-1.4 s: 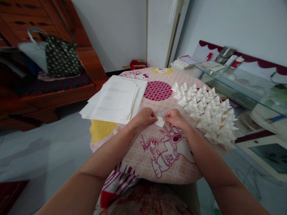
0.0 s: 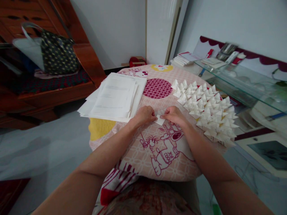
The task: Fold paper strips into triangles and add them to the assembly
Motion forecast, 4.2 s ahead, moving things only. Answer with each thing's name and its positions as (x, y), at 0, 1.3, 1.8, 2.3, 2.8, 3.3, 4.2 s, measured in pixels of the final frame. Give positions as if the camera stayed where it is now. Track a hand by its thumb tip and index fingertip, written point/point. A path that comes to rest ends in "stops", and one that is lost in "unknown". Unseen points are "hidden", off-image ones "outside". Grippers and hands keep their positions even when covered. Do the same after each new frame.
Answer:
small white folded paper triangle: (160, 121) (160, 121) (160, 113) (161, 111) (160, 116) (160, 121) (160, 120)
left hand: (155, 118)/(153, 119) (157, 118)/(159, 116) (157, 112)/(160, 111) (158, 115)/(156, 112) (155, 116)/(158, 117) (154, 122)/(156, 124) (157, 120)/(159, 120)
right hand: (161, 116)/(165, 117) (162, 119)/(164, 118) (162, 113)/(165, 117) (161, 113)/(164, 116) (162, 117)/(162, 120) (161, 125)/(162, 127) (162, 122)/(162, 124)

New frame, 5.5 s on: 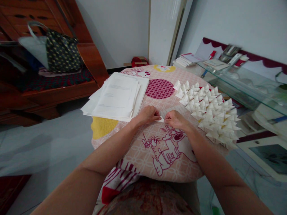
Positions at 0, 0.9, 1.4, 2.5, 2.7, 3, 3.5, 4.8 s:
small white folded paper triangle: (161, 119) (161, 119) (161, 119) (162, 119) (161, 119) (161, 118) (159, 119) (166, 114)
left hand: (159, 118)/(157, 120) (156, 119)/(156, 120) (157, 118)/(155, 118) (159, 119)/(156, 118) (159, 119)/(156, 118) (157, 120)/(156, 119) (153, 119)/(157, 119) (164, 114)/(156, 117)
right hand: (166, 122)/(167, 125) (164, 120)/(167, 123) (163, 120)/(166, 123) (167, 123)/(169, 123) (161, 121)/(169, 123) (161, 121)/(168, 123) (162, 121)/(168, 123) (164, 118)/(170, 122)

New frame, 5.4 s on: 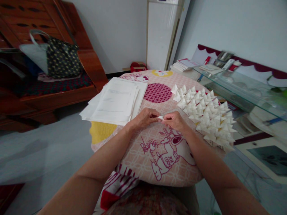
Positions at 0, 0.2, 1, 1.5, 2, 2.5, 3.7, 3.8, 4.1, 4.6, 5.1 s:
small white folded paper triangle: (161, 118) (160, 117) (157, 122) stops
left hand: (161, 120)/(158, 122) (160, 120)/(159, 121) (155, 122)/(155, 119) (155, 119)/(154, 120) (153, 117)/(153, 118) (152, 118)/(153, 119) (152, 118)/(153, 119) (153, 118)/(153, 119) (152, 119)/(153, 118) (151, 119)/(153, 117) (151, 117)/(153, 116)
right hand: (162, 122)/(167, 125) (162, 121)/(168, 124) (159, 120)/(158, 122) (158, 120)/(157, 122) (158, 119)/(158, 122) (159, 120)/(159, 122) (158, 119)/(158, 121) (158, 119)/(157, 121) (157, 119)/(158, 122) stops

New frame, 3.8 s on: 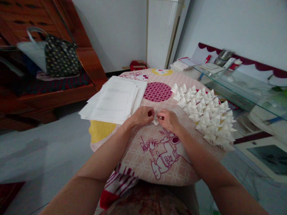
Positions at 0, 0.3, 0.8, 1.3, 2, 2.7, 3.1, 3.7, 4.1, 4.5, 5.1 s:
small white folded paper triangle: (156, 120) (155, 121) (156, 119) (156, 120) (156, 119) (156, 120) (157, 121) (160, 119) (161, 119) (162, 120) (163, 120)
left hand: (152, 117)/(152, 118) (152, 118)/(152, 117) (151, 118)/(152, 116) (151, 116)/(152, 115) (151, 114)/(153, 115) (150, 115)/(150, 119) (154, 116)/(155, 113) (157, 118)/(159, 114) (156, 118)/(159, 117) (156, 118)/(159, 118) (157, 119)/(159, 119)
right hand: (158, 118)/(157, 120) (157, 118)/(158, 121) (159, 119)/(159, 122) (159, 118)/(159, 123) (158, 117)/(158, 122) (158, 118)/(156, 122) (157, 118)/(156, 119) (161, 117)/(160, 117) (163, 119)/(161, 117) (167, 121)/(161, 119) (168, 119)/(163, 120)

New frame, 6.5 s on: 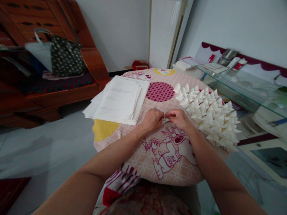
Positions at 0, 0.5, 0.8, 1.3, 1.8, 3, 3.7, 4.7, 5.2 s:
small white folded paper triangle: (165, 119) (165, 120) (166, 119) (167, 116) (168, 114) (164, 121) (162, 118) (235, 89) (225, 95)
left hand: (159, 119)/(162, 119) (160, 119)/(162, 119) (160, 119)/(162, 119) (161, 116)/(163, 116) (161, 114)/(162, 115) (159, 119)/(160, 118) (156, 119)/(158, 119) (159, 114)/(162, 113) (160, 116)/(162, 116)
right hand: (169, 118)/(165, 119) (170, 118)/(163, 118) (170, 119)/(163, 117) (170, 117)/(167, 112) (171, 114)/(169, 111) (168, 119)/(165, 121) (169, 120)/(167, 123) (241, 96)/(239, 95) (233, 95)/(230, 98)

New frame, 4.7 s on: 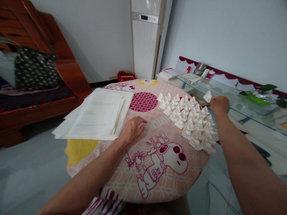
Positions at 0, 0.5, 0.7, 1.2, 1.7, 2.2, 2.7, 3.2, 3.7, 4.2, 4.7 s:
small white folded paper triangle: (208, 96) (201, 101) (200, 103) (199, 105) hidden hidden hidden hidden hidden hidden hidden
left hand: (144, 125)/(147, 124) (144, 127)/(147, 126) (145, 127)/(147, 127) (145, 128)/(147, 128) (145, 127)/(146, 129) (144, 132)/(146, 130) (124, 122)/(127, 121) (110, 123)/(107, 118) (113, 129)/(113, 122) stops
right hand: (213, 102)/(212, 101) (208, 101)/(206, 104) (203, 102)/(203, 104) (203, 106)/(203, 107) (169, 126)/(168, 130) (155, 128)/(156, 132) (156, 129)/(158, 135) stops

